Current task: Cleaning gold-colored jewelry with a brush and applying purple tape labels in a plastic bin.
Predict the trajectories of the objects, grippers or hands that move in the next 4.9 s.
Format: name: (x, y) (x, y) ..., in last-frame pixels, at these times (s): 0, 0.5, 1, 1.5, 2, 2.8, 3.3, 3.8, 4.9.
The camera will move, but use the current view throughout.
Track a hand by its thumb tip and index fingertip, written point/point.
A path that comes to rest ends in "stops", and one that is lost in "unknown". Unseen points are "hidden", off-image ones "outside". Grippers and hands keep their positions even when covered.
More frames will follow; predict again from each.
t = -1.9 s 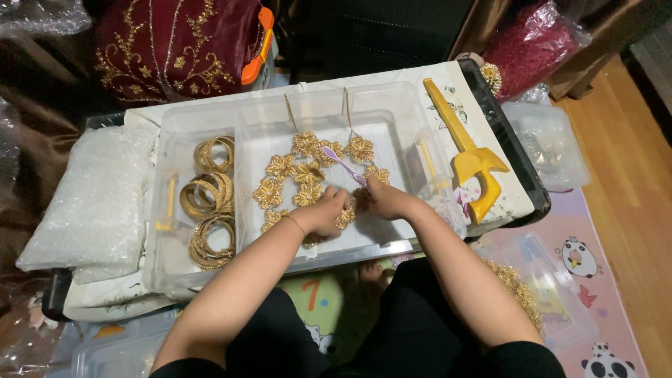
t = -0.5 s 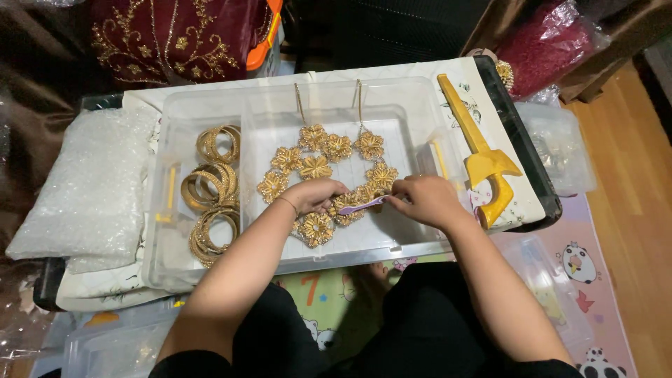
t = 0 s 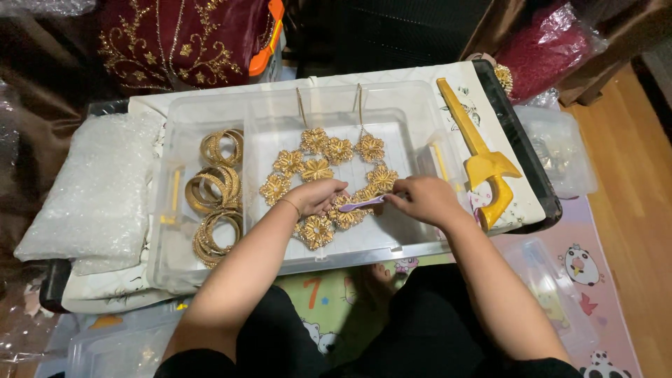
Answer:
left hand: (346, 181)/(343, 194) (342, 171)/(346, 193) (344, 168)/(348, 194) (346, 171)/(346, 193) (348, 178)/(348, 195) (344, 196)/(342, 197) (348, 198)/(338, 196) (348, 192)/(338, 189) (342, 190)/(339, 190)
right hand: (390, 199)/(398, 197) (390, 190)/(398, 189) (383, 197)/(392, 196) (393, 205)/(398, 202) (388, 210)/(391, 207) (394, 207)/(399, 203) (392, 201)/(410, 203) (391, 192)/(417, 198) (388, 187)/(411, 194)

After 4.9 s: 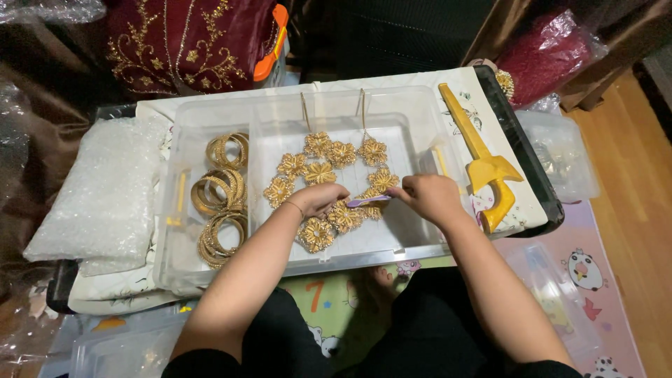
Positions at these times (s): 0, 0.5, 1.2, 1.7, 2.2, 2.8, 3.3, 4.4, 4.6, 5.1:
purple toothbrush: (376, 198) (373, 196) (380, 199) (377, 203) (374, 208) (369, 201) (363, 216) (370, 218) (371, 217) (374, 203)
left hand: (344, 194)/(341, 195) (346, 191)/(339, 197) (349, 197)/(338, 189) (349, 185)/(351, 196) (346, 180)/(349, 200) (344, 177)/(350, 202) (346, 176)/(347, 201) (348, 202)/(347, 205) stops
right hand: (390, 192)/(413, 199) (390, 190)/(411, 197) (399, 188)/(417, 197) (395, 192)/(413, 199) (391, 197)/(410, 204) (388, 196)/(403, 203) (380, 208)/(389, 212) (388, 204)/(396, 212) (390, 204)/(398, 211) (395, 193)/(402, 199)

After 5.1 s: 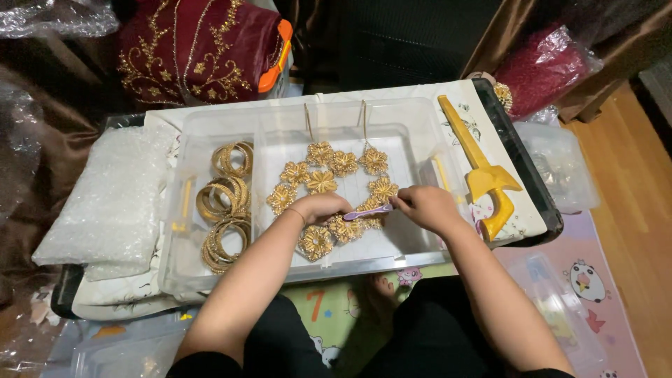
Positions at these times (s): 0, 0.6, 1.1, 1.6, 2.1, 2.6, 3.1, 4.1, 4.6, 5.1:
purple toothbrush: (375, 211) (374, 218) (376, 215) (381, 216) (382, 218) (380, 213) (383, 210) (369, 209) (364, 223) (369, 222)
left hand: (351, 215)/(344, 216) (349, 213)/(347, 217) (350, 213)/(346, 215) (357, 213)/(358, 215) (358, 211)/(357, 213) (353, 192)/(351, 208) (353, 192)/(351, 208) (348, 182)/(351, 208) (348, 183)/(351, 211) (351, 192)/(350, 211)
right hand: (396, 202)/(403, 208) (393, 207)/(398, 214) (397, 204)/(402, 211) (400, 204)/(414, 211) (401, 201)/(420, 210) (398, 197)/(415, 208) (403, 195)/(421, 206) (390, 200)/(404, 206) (382, 213)/(394, 217) (389, 210)/(397, 216)

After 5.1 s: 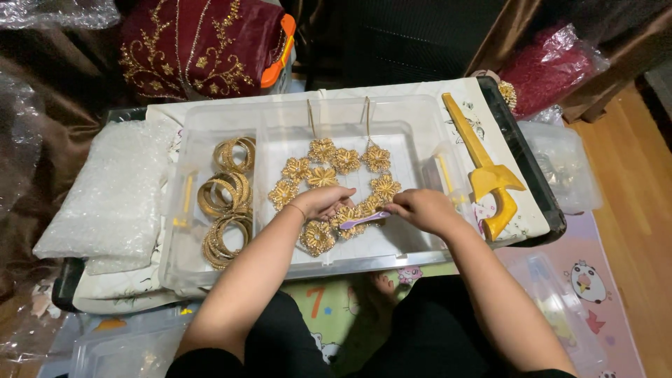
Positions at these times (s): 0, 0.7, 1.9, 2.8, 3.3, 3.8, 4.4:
purple toothbrush: (370, 218) (376, 218) (380, 205) (371, 206) (364, 211) (372, 217) (381, 211)
left hand: (353, 188)/(351, 207) (353, 204)/(354, 205) (357, 205)/(355, 207) (350, 181)/(347, 198) (351, 180)/(351, 209) (346, 176)/(351, 205) (349, 181)/(352, 206)
right hand: (390, 207)/(398, 213) (395, 206)/(403, 214) (399, 190)/(418, 201) (390, 203)/(405, 207) (386, 208)/(399, 208) (394, 210)/(405, 212) (404, 207)/(415, 206)

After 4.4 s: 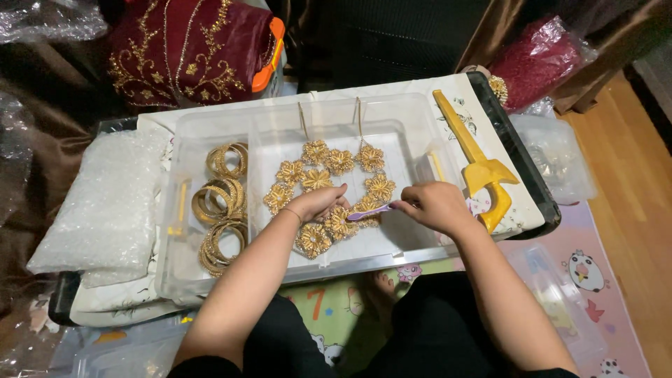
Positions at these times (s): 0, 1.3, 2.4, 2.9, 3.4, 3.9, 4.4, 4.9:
purple toothbrush: (376, 211) (374, 210) (359, 228) (363, 225) (373, 221) (368, 222) (366, 215) (372, 200)
left hand: (343, 182)/(347, 207) (349, 192)/(346, 209) (348, 186)/(348, 211) (356, 211)/(351, 215) (356, 215)/(353, 212) (354, 218)/(352, 215) (349, 187)/(349, 212) (350, 188)/(346, 209)
right hand: (399, 205)/(410, 205) (395, 203)/(408, 203) (383, 221)/(384, 216) (387, 217)/(389, 215) (399, 213)/(403, 209) (392, 217)/(399, 215) (391, 210)/(398, 210) (395, 197)/(405, 200)

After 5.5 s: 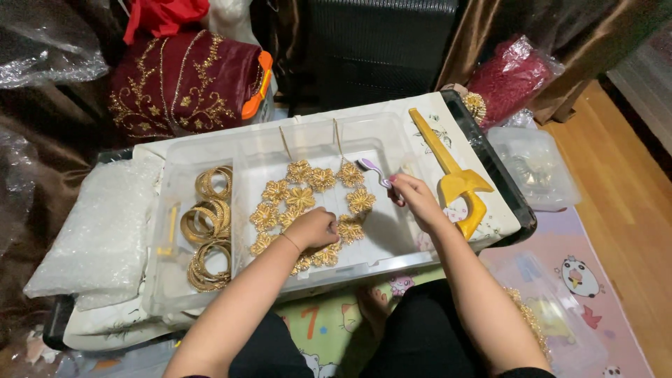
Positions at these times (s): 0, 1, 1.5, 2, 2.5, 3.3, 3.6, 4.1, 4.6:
purple toothbrush: (381, 176) (351, 185) (348, 203) (347, 202) (349, 206) (345, 199) (343, 218) (347, 221) (354, 219)
left hand: (337, 238)/(331, 233) (340, 216)/(333, 213) (318, 175)/(333, 196) (321, 170)/(334, 194) (315, 174)/(327, 196) (315, 177)/(337, 201) stops
right hand: (393, 179)/(395, 193) (371, 181)/(377, 200) (362, 197)/(379, 201) (360, 199)/(378, 205) (366, 200)/(382, 203) (360, 195)/(378, 200) (357, 211)/(374, 214) (361, 213)/(376, 214) (368, 209)/(383, 212)

